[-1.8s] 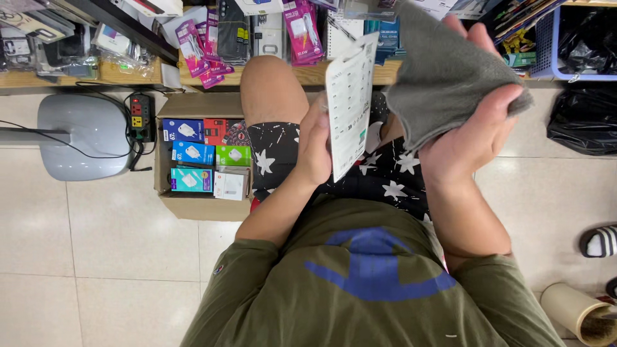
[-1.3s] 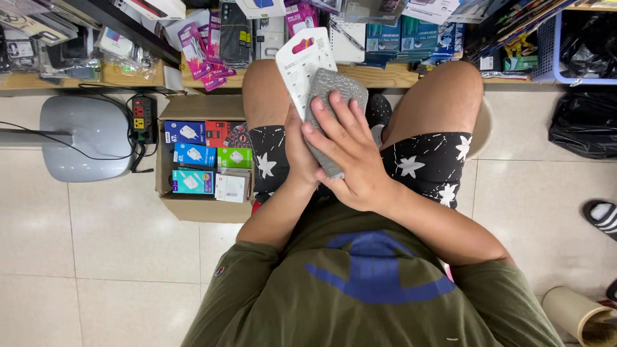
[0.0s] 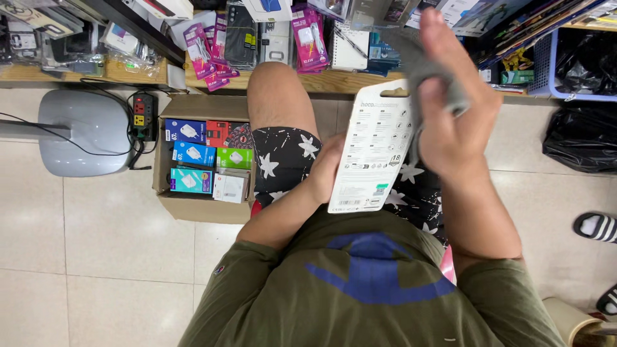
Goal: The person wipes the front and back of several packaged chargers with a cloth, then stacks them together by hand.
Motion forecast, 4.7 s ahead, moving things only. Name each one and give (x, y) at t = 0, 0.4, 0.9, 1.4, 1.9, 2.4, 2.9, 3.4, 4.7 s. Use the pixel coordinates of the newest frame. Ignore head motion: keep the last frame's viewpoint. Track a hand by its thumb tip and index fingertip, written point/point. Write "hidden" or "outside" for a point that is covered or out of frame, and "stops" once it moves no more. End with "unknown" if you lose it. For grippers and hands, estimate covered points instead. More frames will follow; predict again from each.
pink packaged charger: (372, 147) (363, 131) (362, 130) (367, 126) (373, 120) (362, 125) (329, 118) (354, 101) (350, 122)
gray cloth: (429, 77) hidden hidden hidden (366, 87) (382, 86) (399, 85) (397, 84) (396, 81)
left hand: (347, 138)/(377, 141) (332, 122)/(357, 134) (331, 132)/(352, 127) (342, 141)/(364, 112) (376, 152)/(357, 90) (329, 123)/(371, 120) (281, 112)/(365, 105) (333, 97)/(345, 82) (325, 98)/(363, 90)
right hand: (429, 74)/(427, 34) (404, 62)/(390, 73) (381, 79)/(374, 90) (371, 88)/(369, 99) (371, 97)/(374, 103) (399, 81)/(393, 93) (413, 70)/(401, 82) (412, 68)/(402, 81) (406, 70)/(393, 87)

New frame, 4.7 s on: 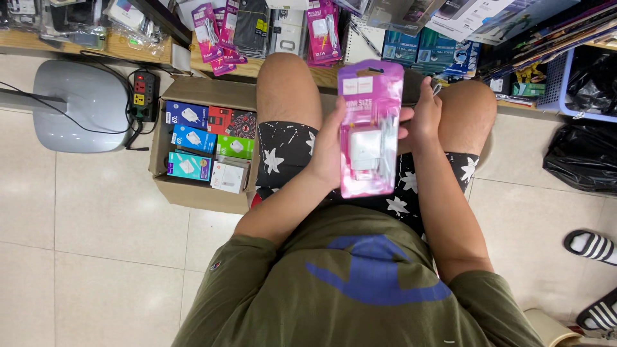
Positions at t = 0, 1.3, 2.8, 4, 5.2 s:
pink packaged charger: (369, 130) (320, 27) (321, 21) (326, 14) (319, 32)
gray cloth: (413, 87) (395, 82) (423, 58) (428, 45) (428, 45)
stack of pink packaged chargers: (324, 37) (324, 37) (326, 24) (329, 15) (319, 38)
left hand: (347, 103)/(386, 98) (317, 10)/(302, 3) (327, 9)/(304, 24) (333, 2)/(317, 19) (338, 11)/(303, 38)
right hand: (424, 78)/(408, 93) (428, 73)/(414, 83) (448, 56)/(454, 61) (474, 63)/(476, 55) (432, 74)/(437, 65)

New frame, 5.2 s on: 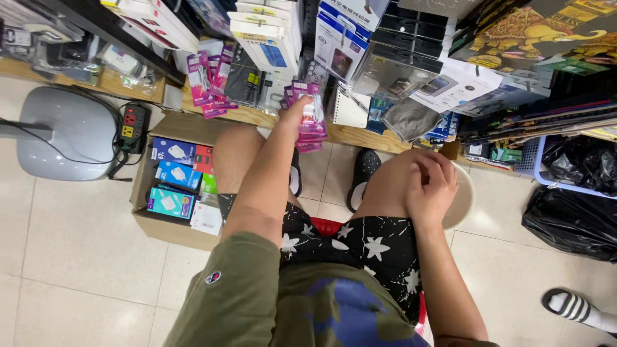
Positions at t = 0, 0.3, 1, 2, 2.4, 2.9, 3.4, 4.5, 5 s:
pink packaged charger: (308, 111) (336, 149) (288, 237) (348, 171) (370, 172) (333, 159) (374, 192) stops
stack of pink packaged chargers: (308, 120) (333, 151) (282, 214) (338, 170) (358, 173) (326, 159) (352, 173) (351, 179) (353, 180)
left hand: (327, 99)/(293, 111) (349, 155)/(320, 124) (291, 264)/(248, 190) (199, 107)/(197, 102) (190, 85)/(197, 90) (179, 84)/(178, 82) (272, 127)/(268, 117) (323, 175)/(325, 174) (322, 174)/(318, 178)
right hand: (413, 166)/(418, 159) (380, 172)/(397, 144) (281, 266)/(303, 182) (352, 152)/(317, 146) (349, 150)/(317, 160) (329, 139)/(300, 149) (400, 174)/(355, 154) (387, 175)/(358, 169) (396, 176)/(366, 165)

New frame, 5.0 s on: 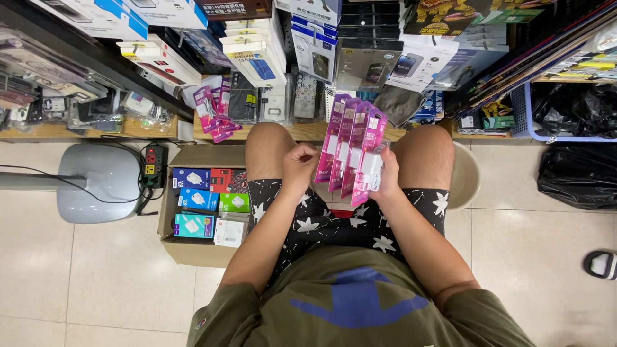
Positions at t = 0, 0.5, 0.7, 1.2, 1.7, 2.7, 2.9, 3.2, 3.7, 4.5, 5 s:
pink packaged charger: (370, 161) (368, 168) (368, 163) (349, 185) (308, 227) (305, 232) (306, 235) stops
stack of pink packaged chargers: (351, 152) (349, 159) (350, 155) (333, 171) (306, 200) (297, 212) (297, 217) (301, 219) (308, 225) stops
thin rubber band: hidden hidden hidden hidden hidden hidden hidden hidden hidden (331, 230) (328, 216)
left hand: (324, 155)/(321, 159) (317, 149)/(316, 153) (307, 148)/(318, 142) (268, 154)/(270, 137) (281, 232)/(245, 195) (320, 233)/(255, 183) (312, 230)/(260, 190) (312, 229)/(264, 184) (317, 231)/(292, 180) (313, 232)/(284, 214) (312, 236)/(298, 219)
right hand: (388, 140)/(361, 138) (384, 147)/(358, 147) (382, 145)/(357, 144) (356, 183)/(339, 163) (306, 251)/(326, 182) (305, 254)/(305, 194) (304, 259)/(308, 198) (326, 216)/(313, 189) (287, 188)/(268, 197) (328, 248)/(349, 245) (329, 217)/(351, 208)

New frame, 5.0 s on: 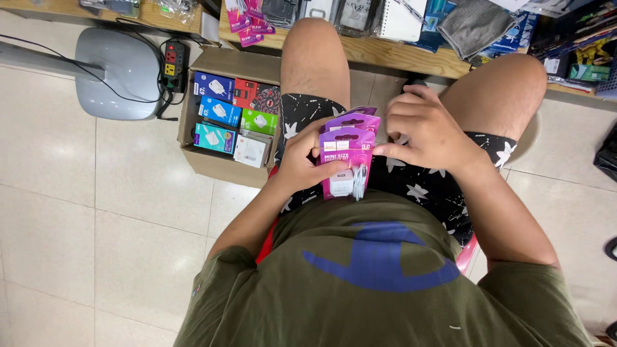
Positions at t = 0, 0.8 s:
thin rubber band: (371, 147) (358, 155)
left hand: (348, 166)/(335, 144) (341, 151)/(307, 156)
right hand: (373, 148)/(400, 141) (356, 176)/(381, 175)

